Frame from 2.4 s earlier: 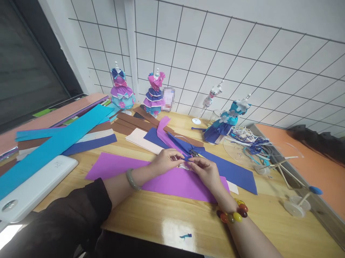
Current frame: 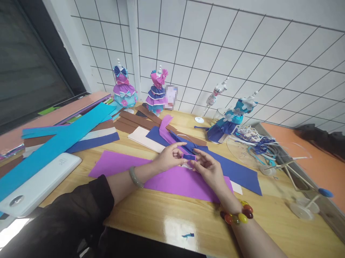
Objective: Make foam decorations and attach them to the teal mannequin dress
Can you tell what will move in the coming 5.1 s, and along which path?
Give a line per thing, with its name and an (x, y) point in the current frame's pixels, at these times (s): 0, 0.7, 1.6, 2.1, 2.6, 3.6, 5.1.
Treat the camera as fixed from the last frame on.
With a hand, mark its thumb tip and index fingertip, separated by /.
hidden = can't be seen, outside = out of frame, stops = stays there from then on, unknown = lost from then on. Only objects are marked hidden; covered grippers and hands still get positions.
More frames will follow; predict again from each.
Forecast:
left hand: (189, 162)/(187, 144) (188, 161)/(187, 145) (186, 161)/(187, 160) (185, 160)/(188, 157) (183, 159)/(187, 159) (184, 160)/(187, 157) (188, 160)/(186, 155)
right hand: (193, 162)/(193, 149) (193, 162)/(195, 147) (192, 163)/(190, 158) (193, 163)/(189, 159) (194, 162)/(190, 159) (194, 162)/(190, 159) (194, 161)/(194, 157)

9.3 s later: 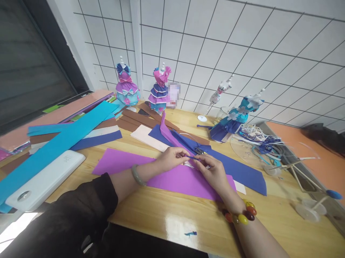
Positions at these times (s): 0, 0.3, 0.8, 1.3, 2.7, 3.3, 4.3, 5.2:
right hand: (196, 162)/(193, 160) (195, 163)/(193, 161) (194, 164)/(191, 158) (195, 162)/(192, 161) (209, 157)/(204, 155) (208, 157)/(206, 160) (204, 159)/(199, 158) (202, 161)/(197, 161)

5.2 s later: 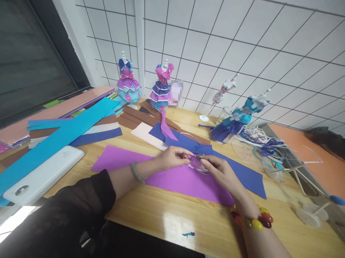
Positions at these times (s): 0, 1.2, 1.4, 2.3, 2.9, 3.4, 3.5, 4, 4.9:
small purple and blue foam piece: (190, 157) (192, 158) (193, 158) (189, 150) (188, 167) (186, 168) (189, 164) (193, 163) (193, 162)
yellow and black snips: (203, 158) (203, 157) (205, 158) (221, 157) (225, 165) stops
left hand: (191, 162)/(195, 156) (191, 164)/(195, 157) (192, 164)/(195, 156) (187, 155)/(193, 146) (188, 167)/(198, 160) (189, 165)/(198, 159) (190, 159)/(195, 156) (192, 163)/(193, 160) (190, 163)/(193, 162)
right hand: (202, 161)/(197, 161) (202, 161)/(198, 162) (205, 157)/(201, 156) (223, 161)/(223, 159) (192, 173)/(189, 156) (194, 171)/(190, 169) (196, 168)/(194, 168) (196, 167)/(195, 167) (195, 167)/(192, 163)

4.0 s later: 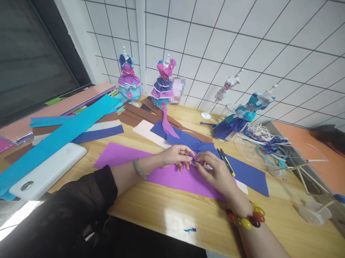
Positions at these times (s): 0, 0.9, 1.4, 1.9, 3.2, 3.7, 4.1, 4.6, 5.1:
small purple and blue foam piece: (195, 161) (195, 160) (193, 157) (194, 158) (191, 159) (192, 160) (192, 160) (188, 140) (190, 144)
left hand: (194, 160)/(195, 157) (192, 160)/(195, 160) (192, 160)/(196, 156) (191, 161)/(192, 158) (191, 161)/(195, 160) (191, 160)/(192, 161) (191, 159)/(191, 162) (184, 142)/(184, 142) (186, 145)/(188, 145)
right hand: (198, 165)/(197, 164) (197, 164)/(194, 160) (199, 163)/(196, 162) (199, 162)/(197, 162) (197, 163)/(193, 164) (197, 163)/(194, 162) (196, 162)/(194, 162) (218, 148)/(214, 150) (213, 155)/(212, 159)

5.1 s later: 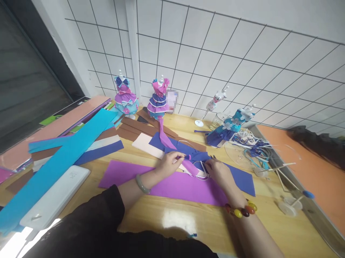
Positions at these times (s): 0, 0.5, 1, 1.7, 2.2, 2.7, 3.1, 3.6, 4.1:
small purple and blue foam piece: (188, 157) (190, 168) (193, 164) (175, 146) (178, 134) (178, 134) (191, 155) (191, 149) (198, 163)
thin white strip: (201, 174) (222, 173) (209, 178) (193, 171) (187, 158) (192, 152) (194, 165) (194, 164) (193, 176)
thin metal wire: (204, 169) (230, 182) (221, 186) (213, 180) (199, 179) (200, 177) (203, 177) (203, 183) (201, 180)
left hand: (184, 159)/(185, 158) (186, 168)/(188, 167) (190, 167)/(191, 166) (175, 151)/(180, 152) (177, 140)/(180, 137) (176, 139)/(179, 137) (187, 157)/(186, 158) (189, 152)/(189, 153) (198, 165)/(193, 166)
right hand: (208, 164)/(207, 167) (242, 175)/(240, 176) (234, 177)/(231, 176) (224, 178)/(223, 178) (199, 184)/(198, 177) (204, 174)/(202, 178) (213, 166)/(210, 170) (205, 172)/(204, 168) (210, 177)/(202, 169)

